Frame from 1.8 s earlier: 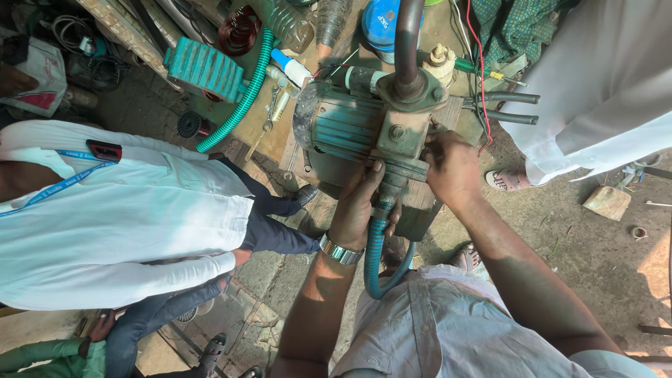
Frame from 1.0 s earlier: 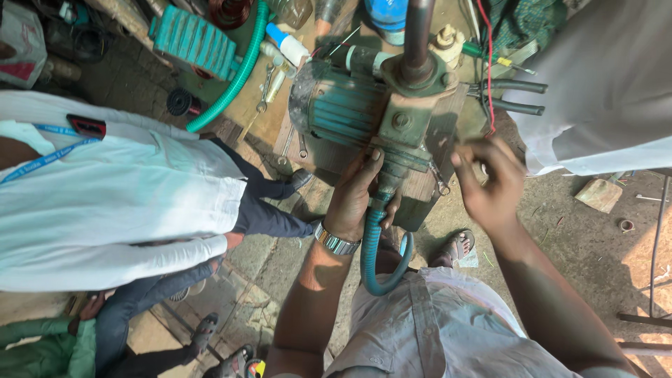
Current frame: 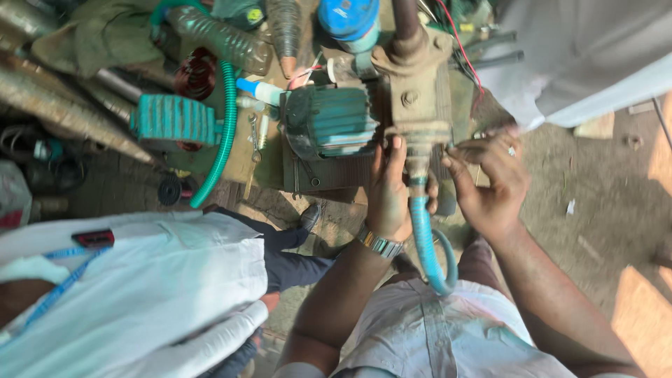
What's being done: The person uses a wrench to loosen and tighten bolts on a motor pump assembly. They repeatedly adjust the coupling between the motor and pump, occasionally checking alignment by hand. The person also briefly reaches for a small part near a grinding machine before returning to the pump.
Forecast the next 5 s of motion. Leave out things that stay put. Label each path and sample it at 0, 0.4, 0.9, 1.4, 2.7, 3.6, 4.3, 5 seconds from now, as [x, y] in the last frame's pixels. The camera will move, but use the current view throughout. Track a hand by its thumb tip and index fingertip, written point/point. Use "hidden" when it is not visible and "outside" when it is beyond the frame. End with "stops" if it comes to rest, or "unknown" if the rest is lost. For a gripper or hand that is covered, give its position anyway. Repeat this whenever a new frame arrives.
pump inlet flange with blue hose: [418, 163] [398, 180] [400, 175] [388, 177] [386, 176] [384, 171] [381, 176] [378, 179]
left hand: [394, 141]/[416, 146] [375, 154]/[398, 156] [377, 156]/[403, 160] [366, 158]/[385, 153] [365, 156]/[380, 142] [362, 153]/[373, 132] [369, 156]/[373, 134] [360, 156]/[366, 135]
right hand: [451, 160]/[457, 157] [429, 174]/[435, 166] [423, 169]/[439, 160] [408, 173]/[422, 154] [410, 171]/[418, 170] [406, 163]/[409, 166] [404, 162]/[399, 171] [398, 171]/[407, 173]

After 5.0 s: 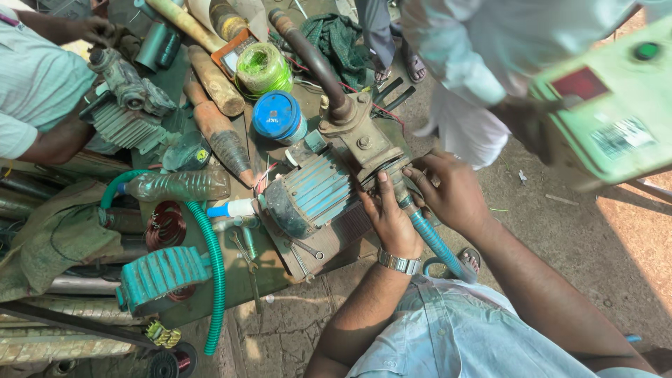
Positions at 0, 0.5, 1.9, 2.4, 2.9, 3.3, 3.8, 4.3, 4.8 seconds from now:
long offset ring spanner: hidden hidden [444, 148] [488, 157] [409, 152] [391, 155] [427, 134] [429, 130] [406, 142]
left hand: [376, 175]/[366, 163] [381, 175]/[372, 164] [381, 175]/[377, 166] [383, 173]/[382, 167] [379, 175]/[371, 162] [376, 176]/[368, 161] [377, 171]/[378, 164] [383, 170]/[377, 163] [378, 170]/[396, 165]
right hand: [410, 173]/[417, 173] [411, 166]/[405, 180] [466, 180]/[465, 173] [449, 169]/[442, 170] [412, 173]/[423, 166] [408, 177]/[415, 174] [402, 172]/[408, 174] [410, 168]/[417, 176] [408, 169]/[413, 177]

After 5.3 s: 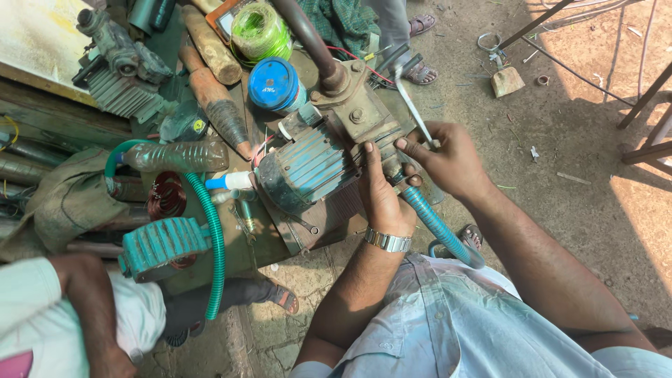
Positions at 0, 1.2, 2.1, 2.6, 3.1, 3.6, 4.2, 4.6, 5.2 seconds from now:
long offset ring spanner: [414, 108] [388, 102] [382, 113] [372, 117] [403, 109] [484, 105] [422, 155] [370, 174] [428, 126]
pump inlet flange with blue hose: [393, 168] [363, 160] [370, 161] [369, 162] [381, 164] [390, 162] [390, 155] [386, 157] [373, 157]
left hand: [365, 145]/[385, 142] [341, 133]/[374, 135] [353, 134]/[377, 136] [347, 145]/[375, 145] [359, 144]/[392, 141] [364, 133]/[391, 137] [364, 132]/[403, 124] [367, 139]/[401, 132] [347, 133]/[387, 135]
right hand: [400, 145]/[405, 154] [371, 147]/[383, 148] [387, 143]/[392, 150] [382, 147]/[385, 150] [402, 139]/[400, 153] [448, 119]/[459, 96] [405, 152]/[410, 139] [382, 171]/[373, 148] [435, 108]/[424, 114]

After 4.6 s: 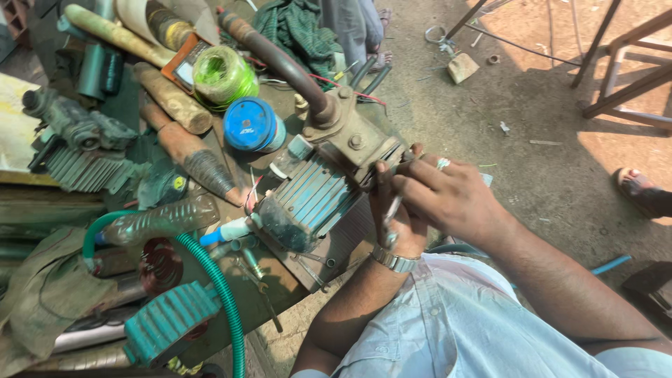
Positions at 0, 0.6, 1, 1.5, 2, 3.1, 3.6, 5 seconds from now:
long offset ring spanner: [395, 205] [423, 140] [484, 166] [440, 179] [455, 126] [474, 102] [494, 117] [496, 128]
pump inlet flange with blue hose: [397, 181] [384, 183] [405, 184] [402, 177] [403, 175] [405, 178] [404, 179] [420, 166]
left hand: [376, 168]/[404, 154] [356, 167]/[392, 159] [377, 165]/[404, 160] [381, 159]/[400, 158] [380, 159]/[403, 160] [380, 159]/[407, 157] [376, 158]/[411, 151] [398, 151]/[411, 147]
right hand: [404, 198]/[393, 180] [426, 123]/[417, 131] [444, 154]/[457, 152] [412, 172]/[424, 170] [458, 112]/[447, 123] [465, 100]/[455, 113] [492, 110]/[478, 122] [506, 121]/[492, 127]

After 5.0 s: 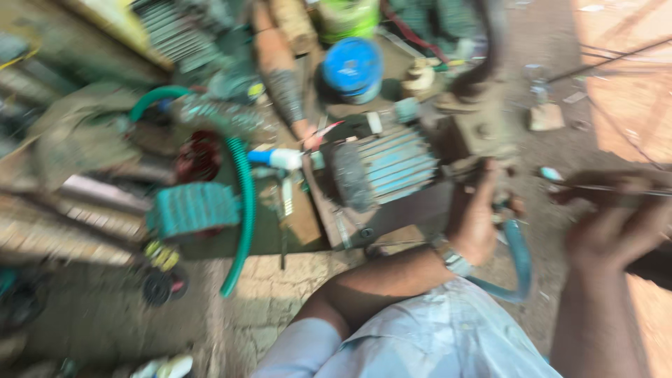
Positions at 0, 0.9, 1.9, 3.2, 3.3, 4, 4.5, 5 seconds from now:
long offset ring spanner: [609, 189] [599, 197] [588, 196] [572, 178] [555, 169] [522, 170] [557, 198] [571, 167]
left hand: [492, 165]/[503, 167] [487, 172]/[503, 187] [489, 168]/[508, 180] [494, 170]/[507, 176] [497, 166]/[508, 174] [503, 161]/[509, 170] [503, 165]/[508, 174] [499, 165]/[509, 176]
right hand: [629, 187]/[603, 187] [561, 180]/[559, 180] [550, 177]/[552, 179] [600, 163]/[579, 165] [568, 154]/[555, 158] [537, 185]/[529, 190] [525, 176]/[523, 184] [593, 160]/[574, 166]

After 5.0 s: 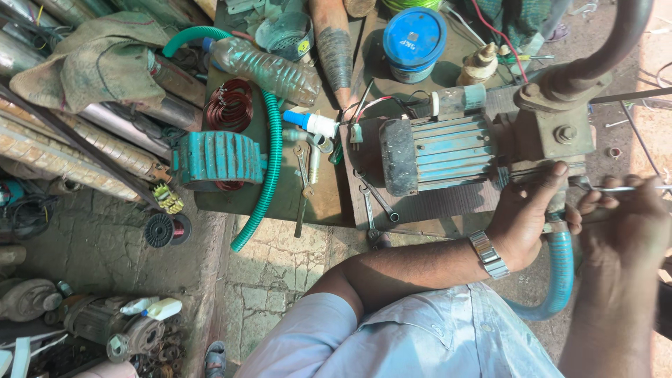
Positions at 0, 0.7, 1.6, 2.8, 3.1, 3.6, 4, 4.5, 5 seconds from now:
long offset ring spanner: [628, 189] outside outside [539, 295] [467, 267] [381, 237] [382, 230] [383, 221] [383, 221]
small open-ended spanner: [370, 213] [370, 213] [370, 213] [370, 213] [370, 213] [343, 221] [325, 236] [336, 234] [436, 260]
steel combination spanner: [378, 195] [378, 195] [378, 195] [378, 195] [378, 195] [378, 195] [378, 195] [378, 195] [346, 212]
pump inlet flange with blue hose: [555, 194] [540, 209] [537, 207] [526, 218] stops
left hand: [560, 170]/[564, 184] [543, 172]/[559, 190] [535, 176]/[558, 183] [518, 213]/[507, 172] [447, 212]/[446, 180] [339, 239]/[352, 229] [331, 229]/[331, 221] [325, 221]/[329, 211] [350, 228]/[359, 221]
right hand: [655, 186]/[633, 189] [653, 198]/[641, 196] outside [531, 302]/[514, 298] [454, 274]/[452, 269] [390, 260]/[389, 242] [377, 233]/[373, 214] [332, 246]/[341, 235] [420, 265]/[424, 265]

